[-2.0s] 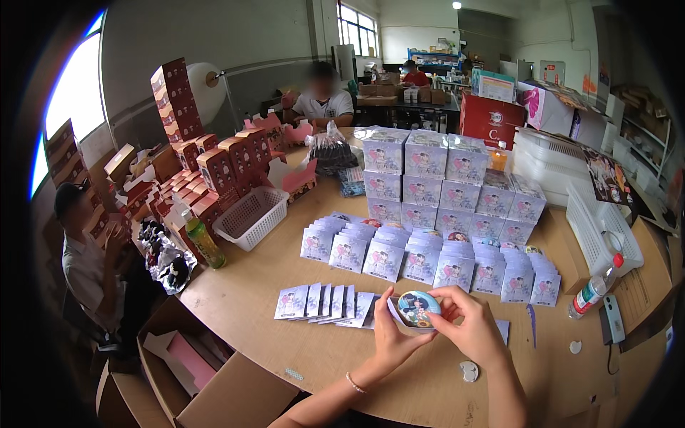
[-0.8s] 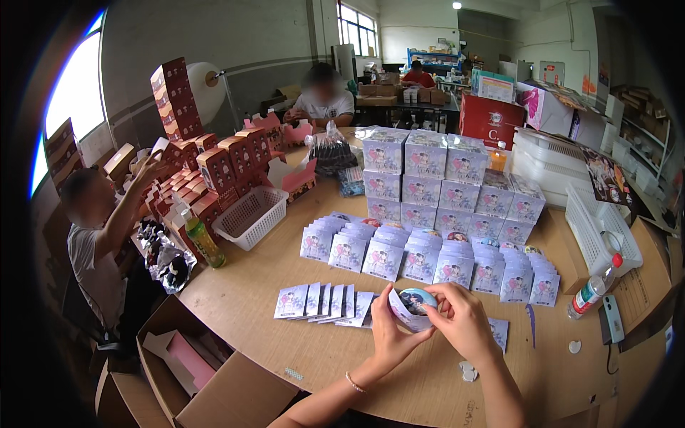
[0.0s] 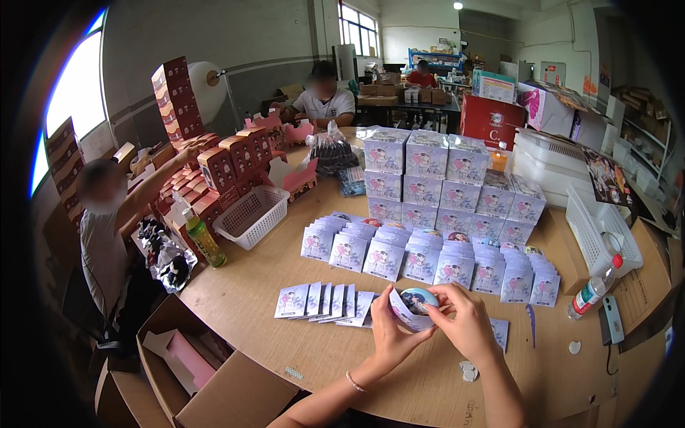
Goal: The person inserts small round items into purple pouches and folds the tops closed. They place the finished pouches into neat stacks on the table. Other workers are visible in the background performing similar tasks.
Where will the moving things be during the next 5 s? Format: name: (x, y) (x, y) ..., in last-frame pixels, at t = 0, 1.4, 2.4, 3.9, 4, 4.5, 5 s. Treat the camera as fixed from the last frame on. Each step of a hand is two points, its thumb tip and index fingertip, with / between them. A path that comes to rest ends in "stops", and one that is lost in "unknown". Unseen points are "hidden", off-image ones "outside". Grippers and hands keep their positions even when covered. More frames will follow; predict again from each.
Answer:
round teal character badge: (418, 302) (406, 304) (408, 311) (405, 324) (405, 324) (414, 305) (403, 309)
left hand: (432, 325)/(388, 287) (426, 321)/(378, 291) (430, 323)/(388, 288) (429, 322)/(393, 293) (429, 323)/(392, 293) (432, 321)/(395, 289) (422, 315)/(395, 284)
right hand: (429, 306)/(432, 293) (422, 307)/(422, 296) (425, 316)/(425, 309) (420, 334)/(424, 325) (420, 333)/(423, 326) (424, 317)/(429, 310) (414, 316)/(416, 311)

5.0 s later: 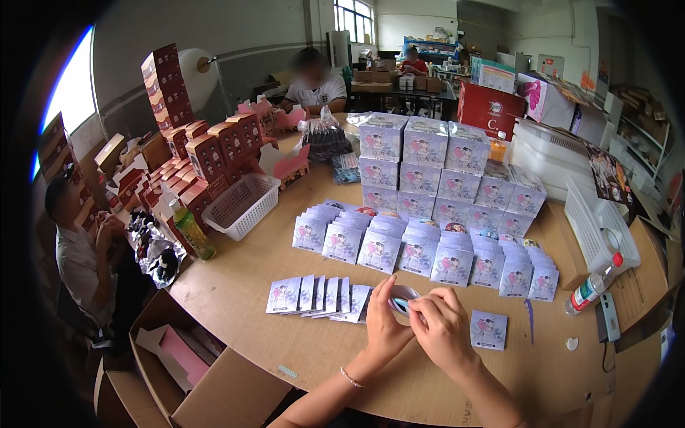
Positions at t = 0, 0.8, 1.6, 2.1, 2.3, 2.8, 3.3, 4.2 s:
purple printed pouch: (401, 305) (409, 264) stops
purple printed pouch: (488, 330) (488, 330) (488, 330) (489, 328) (492, 328) (497, 333) (476, 327) (448, 343)
left hand: (420, 310)/(392, 278) (429, 319)/(407, 280) (432, 329)/(421, 297) (434, 311)/(407, 280) (433, 303)/(407, 273) (436, 299)/(415, 270) (449, 325)/(452, 293) (444, 340)/(453, 329)
right hand: (412, 312)/(415, 307) (415, 271)/(425, 248) (476, 314)/(484, 293) (485, 333)/(499, 309) (487, 330)/(502, 309) (492, 331)/(507, 320) (483, 331)/(490, 334) (467, 367)/(476, 357)

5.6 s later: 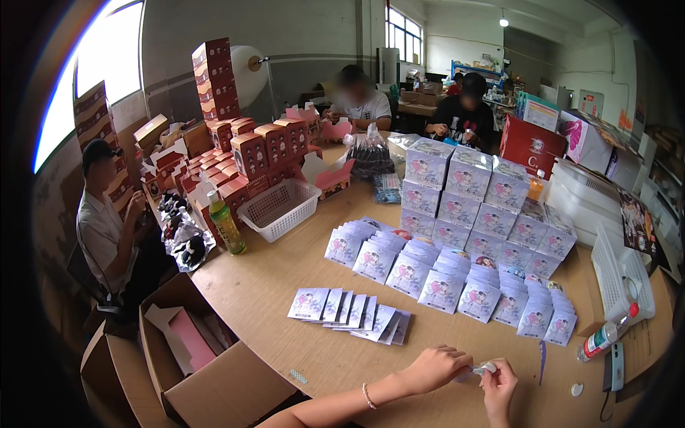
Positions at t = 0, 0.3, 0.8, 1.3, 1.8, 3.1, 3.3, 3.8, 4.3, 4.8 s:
left hand: (465, 370)/(466, 364) (464, 369)/(465, 363) (463, 370)/(466, 366) (465, 370)/(465, 368) (469, 370)/(465, 368) (462, 366)/(465, 363) (461, 365)/(464, 362) (465, 365)/(465, 364) (464, 351)/(461, 351) (463, 352)/(472, 352)
right hand: (483, 369)/(485, 370) (477, 372)/(481, 372) (478, 377)/(483, 376) (473, 377)/(478, 378) (474, 381)/(481, 383) (478, 371)/(480, 372) (476, 370)/(479, 371) (471, 373)/(479, 375) (495, 365)/(494, 366) (490, 361)/(481, 360)

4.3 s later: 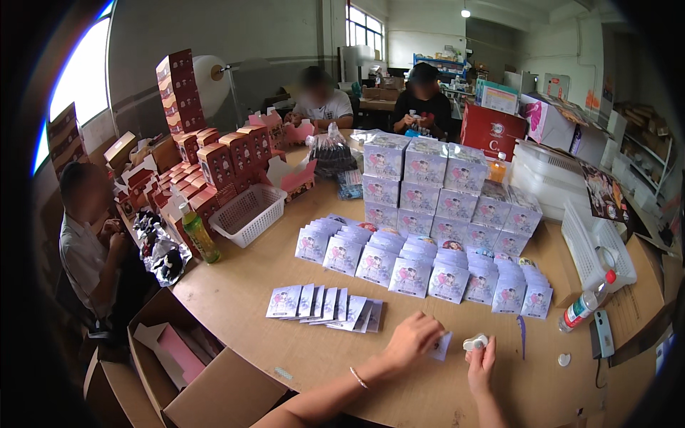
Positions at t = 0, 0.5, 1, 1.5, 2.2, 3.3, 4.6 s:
purple printed pouch: (439, 346) (435, 347) (441, 349) (442, 348) (403, 305) (437, 340) (411, 364)
round teal character badge: hidden hidden hidden hidden hidden (439, 343) (426, 357)
small white round cutter: (475, 342) (463, 340) (461, 339) (455, 342) (435, 361) (479, 355) (479, 355)
left hand: (439, 332)/(436, 332) (436, 332)/(446, 333) (435, 347)/(437, 339) (433, 343)/(441, 337) (394, 294)/(395, 303) (441, 362)/(442, 317) (383, 379)/(451, 362)
right hand: (473, 343)/(473, 344) (467, 340)/(458, 339) (463, 340)/(459, 340) (453, 345)/(452, 343) (440, 358)/(443, 355) (464, 344)/(458, 335) (442, 352)/(437, 350)

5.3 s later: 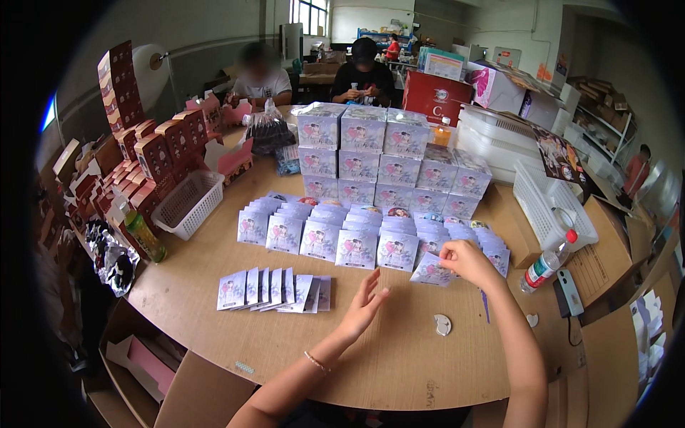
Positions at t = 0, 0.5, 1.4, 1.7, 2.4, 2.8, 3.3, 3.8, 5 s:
small white round cutter: (442, 324) (442, 324) (442, 324) (442, 324) (442, 324) (442, 324) (444, 328) (456, 329) (424, 337)
fanned bunch of purple pouches: (280, 290) (280, 290) (280, 290) (280, 290) (305, 289) (380, 300) (401, 296) stops
purple printed pouch: (231, 290) (231, 290) (231, 290) (236, 289) (271, 286) (350, 300) (360, 306) (371, 347) (406, 344)
left hand: (386, 290)/(379, 268) (387, 292)/(367, 261) (325, 331)/(311, 275) (247, 317)/(238, 262) (285, 311)/(278, 264) (359, 320)/(353, 275) (366, 332)/(365, 278) (365, 337)/(370, 316) (387, 336)/(397, 332)
right hand: (440, 265)/(446, 262) (425, 267)/(430, 238) (415, 288)/(417, 268) (405, 315)/(406, 299) (398, 312)/(409, 298) (391, 329)/(406, 286) (443, 327)/(455, 319) (453, 329)/(457, 327) (428, 336)/(429, 330)

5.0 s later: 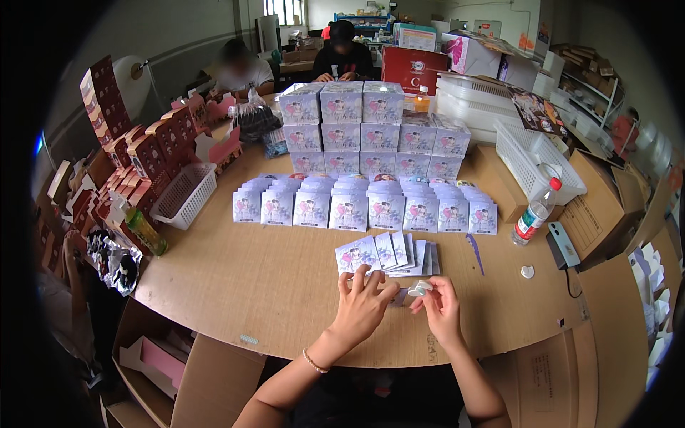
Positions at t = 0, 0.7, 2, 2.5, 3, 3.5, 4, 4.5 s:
small white round cutter: (418, 289) (413, 291) (408, 317) (414, 311) (423, 302) stops
purple printed pouch: (400, 296) (400, 299) (313, 236) (380, 248) (361, 258) (357, 258) (354, 251) (348, 249)
round dark character badge: hidden hidden hidden hidden (361, 265) (362, 255) (366, 240) (355, 240)
left hand: (383, 295)/(392, 289) (392, 293)/(396, 290) (285, 212)/(295, 226) (380, 247)/(362, 228) (386, 269)/(349, 232) (381, 262)/(347, 233) (379, 259)/(337, 225) (377, 257)/(330, 225)
right hand: (423, 291)/(424, 284) (412, 299)/(413, 287) (407, 320)/(411, 311) (384, 281)/(386, 268) (398, 259)/(390, 253) (373, 259)/(379, 256) (389, 236)/(388, 230) (367, 238)/(369, 230)

